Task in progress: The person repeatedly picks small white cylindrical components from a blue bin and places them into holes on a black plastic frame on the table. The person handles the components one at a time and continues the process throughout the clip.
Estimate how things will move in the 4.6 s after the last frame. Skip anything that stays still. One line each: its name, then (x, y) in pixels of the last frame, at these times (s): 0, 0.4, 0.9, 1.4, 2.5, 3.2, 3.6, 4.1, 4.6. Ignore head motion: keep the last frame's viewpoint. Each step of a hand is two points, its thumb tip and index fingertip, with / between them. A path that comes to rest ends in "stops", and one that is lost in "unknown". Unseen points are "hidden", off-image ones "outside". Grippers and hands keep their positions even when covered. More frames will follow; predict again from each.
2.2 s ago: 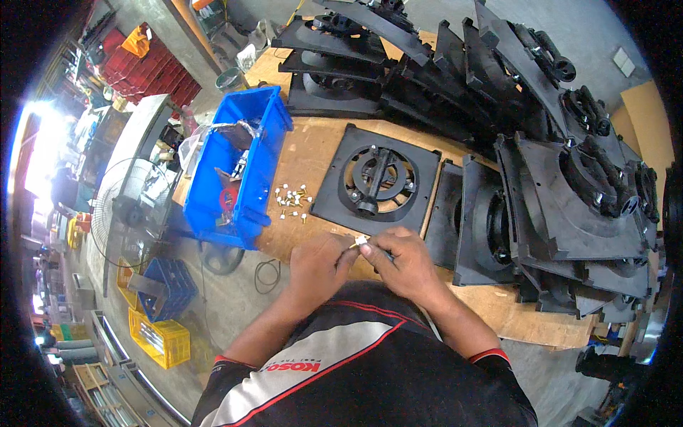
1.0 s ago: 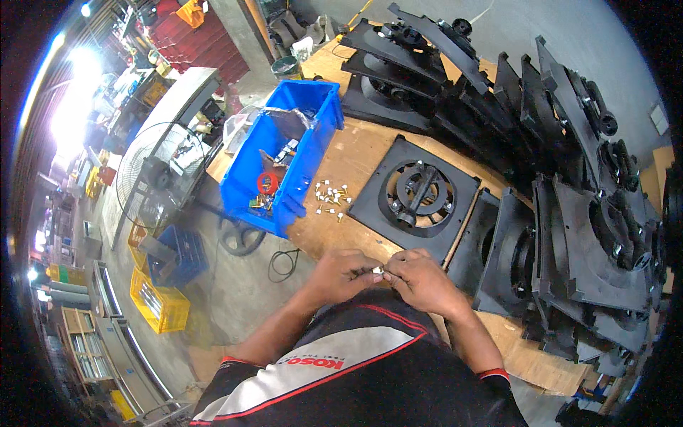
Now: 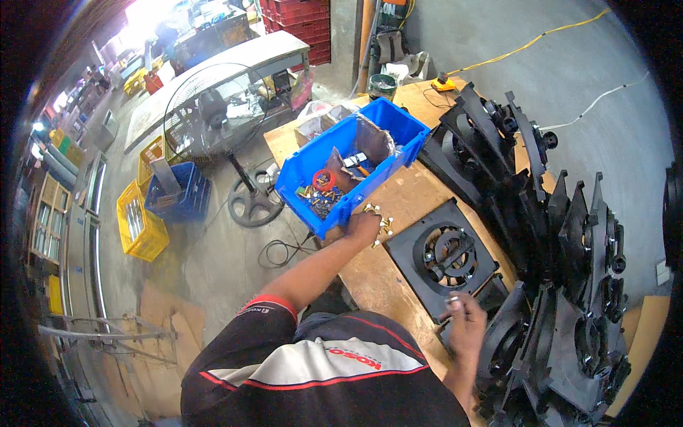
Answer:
roll of white thread seal tape: (450, 309) (430, 315) (394, 278) (380, 247) (381, 226) (384, 221) (387, 230) stops
left hand: (376, 225)/(375, 223) (333, 189)/(332, 186) (315, 205)/(315, 206) (317, 197)/(317, 195) (364, 227)/(371, 214) (359, 229)/(363, 224) (362, 234)/(366, 227) (365, 245)/(378, 224) (370, 238)/(380, 219)
right hand: (453, 304)/(449, 301) (433, 307)/(432, 310) (397, 270)/(397, 272) (381, 241)/(380, 241) (366, 234)/(374, 217) (370, 233)/(372, 220) (373, 230)/(376, 225) stops

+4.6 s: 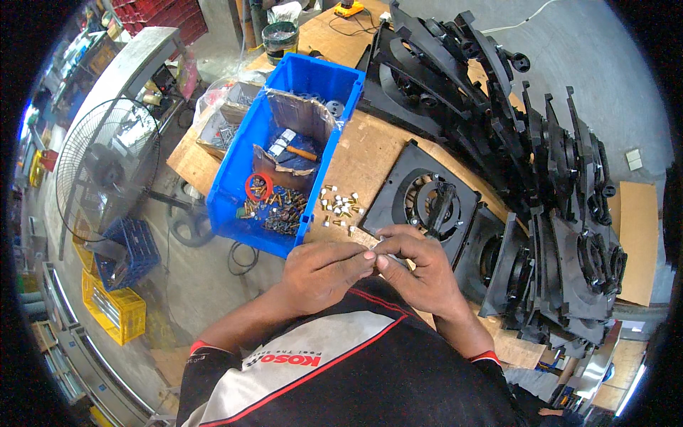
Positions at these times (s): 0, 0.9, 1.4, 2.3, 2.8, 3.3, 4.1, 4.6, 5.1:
roll of white thread seal tape: (393, 257) (391, 240) (386, 248) (384, 242) (381, 263) (381, 267) (389, 254) (386, 264) (380, 270)
small brass fitting: (370, 262) (369, 260) (364, 241) (360, 261) (356, 257) (355, 236) (348, 238) (347, 232) (351, 240)
left hand: (368, 271)/(376, 255) (366, 269)/(363, 255) (360, 250)/(358, 236) (357, 266)/(361, 238) (345, 264)/(355, 234) (349, 238)/(356, 226) (342, 239)/(345, 229) (342, 233)/(352, 223) (354, 245)/(352, 233)
right hand: (376, 263)/(374, 253) (371, 263)/(367, 238) (366, 260)/(365, 240) (363, 273)/(361, 255) (367, 270)/(367, 246) (370, 274)/(365, 247) (382, 256)/(381, 223) (380, 266)/(374, 244) (372, 275)/(367, 253)

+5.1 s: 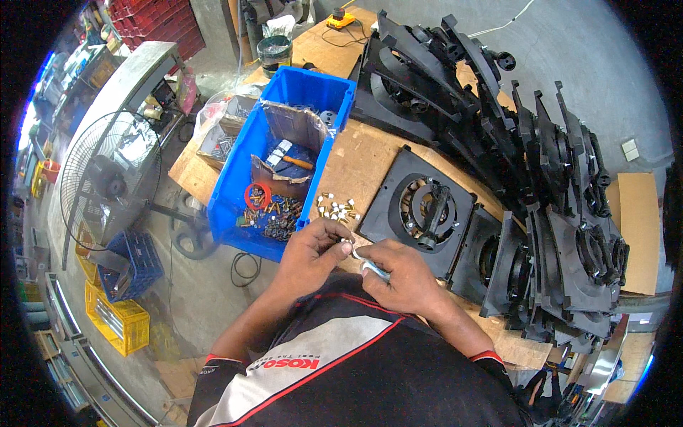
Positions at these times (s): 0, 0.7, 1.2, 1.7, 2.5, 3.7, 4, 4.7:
roll of white thread seal tape: (375, 270) (374, 272) (377, 269) (373, 267) (376, 264) (365, 259) (371, 254) (366, 258)
small brass fitting: (346, 242) (350, 265) (354, 269) (352, 263) (354, 258) (348, 246) (352, 243) (348, 247)
left hand: (348, 246)/(346, 236) (358, 283)/(348, 256) (347, 268)/(349, 274) (346, 265)/(348, 269) (356, 265)/(345, 254) (344, 255)/(337, 246) (345, 254)/(343, 249) (346, 253)/(347, 254)
right hand: (366, 275)/(361, 253) (357, 276)/(357, 268) (357, 275)/(358, 261) (358, 274)/(358, 251) (362, 265)/(363, 254) (357, 268)/(357, 244) (357, 250)/(358, 242) (357, 261)/(357, 242)

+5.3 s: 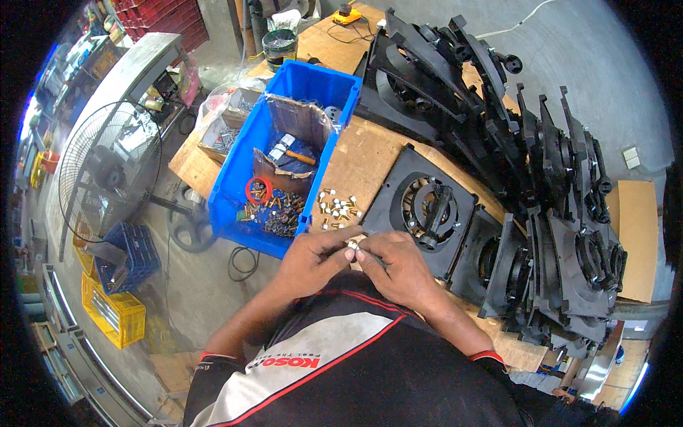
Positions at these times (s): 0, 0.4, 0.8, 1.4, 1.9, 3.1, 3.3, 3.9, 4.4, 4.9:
roll of white thread seal tape: (371, 256) (372, 255) (344, 304) (423, 283) (430, 284) (434, 296) (432, 295) (433, 293) (431, 294) (427, 296)
small brass fitting: (352, 244) (355, 245) (374, 125) hidden hidden hidden hidden hidden hidden hidden
left hand: (353, 250)/(356, 239) (355, 248)/(356, 235) (374, 134)/(371, 132) (341, 190)/(336, 182) (273, 213)/(267, 206) (262, 203)/(260, 198) (258, 202)/(257, 197) (264, 202)/(262, 199) (265, 195)/(260, 186) (408, 308)/(401, 296)
right hand: (360, 257)/(362, 249) (365, 252)/(367, 246) (362, 288)/(364, 278) (423, 275)/(419, 277) (428, 280)/(425, 279) (432, 291)/(429, 291) (430, 291)/(428, 291) (430, 288)/(428, 287) (430, 290)/(428, 289) (433, 295)/(425, 287)

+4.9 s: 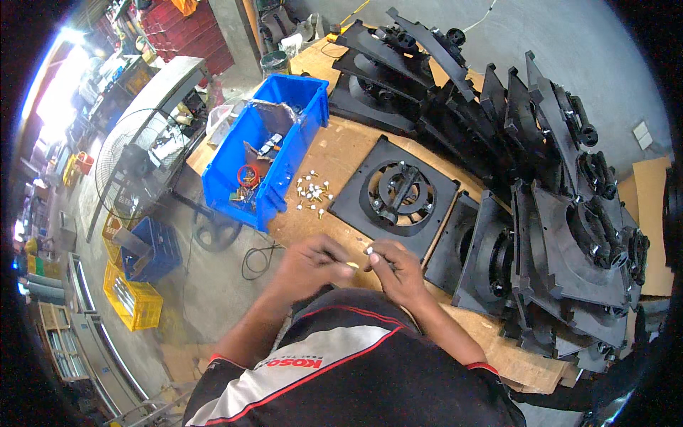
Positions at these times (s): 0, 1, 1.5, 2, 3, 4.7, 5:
roll of white thread seal tape: (370, 259) (392, 269) (397, 251) (402, 245) (399, 262) (388, 272) (385, 270)
small brass fitting: (351, 265) (379, 267) (371, 258) (382, 261) (377, 271) (372, 266) (368, 255)
left hand: (340, 263)/(335, 250) (380, 273)/(376, 261) (361, 253)/(368, 251) (375, 273)/(377, 251) (370, 280)/(381, 257) (365, 264)/(365, 275) (364, 261)/(365, 256)
right hand: (373, 258)/(370, 252) (384, 274)/(380, 252) (374, 271)/(377, 248) (381, 269)/(381, 250) (377, 284)/(378, 252) (378, 274)/(378, 256) (378, 273)/(378, 252)

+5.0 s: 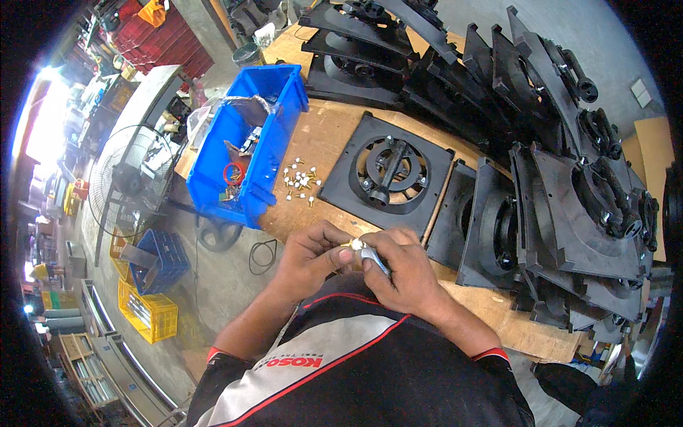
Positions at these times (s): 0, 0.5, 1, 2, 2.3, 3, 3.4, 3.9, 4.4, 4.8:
roll of white thread seal tape: (374, 258) (378, 249) (382, 236) (370, 251) (361, 248) (336, 264) (389, 239) (402, 248) (355, 239) (334, 225)
small brass fitting: (353, 244) (362, 241) (361, 246) (354, 246) (349, 241) (300, 195) hidden hidden hidden hidden
red plastic ring: (234, 174) (234, 174) (234, 174) (234, 174) (234, 174) (234, 174) (234, 174) (234, 174) (241, 177) (253, 174)
left hand: (349, 252)/(351, 246) (360, 252)/(350, 240) (351, 245)/(360, 258) (354, 255)/(356, 236) (350, 249)/(350, 238) (306, 202)/(301, 198) (298, 185)/(294, 181) (243, 185)/(244, 180) (248, 193)/(248, 191) (251, 191)/(250, 188)
right hand: (367, 263)/(364, 240) (367, 249)/(366, 244) (365, 255)/(365, 238) (362, 252)/(362, 248) (356, 248)/(357, 246) (339, 251)/(341, 248) (383, 233)/(383, 231) (398, 240)/(397, 242) (353, 231)/(354, 233) (332, 220)/(334, 221)

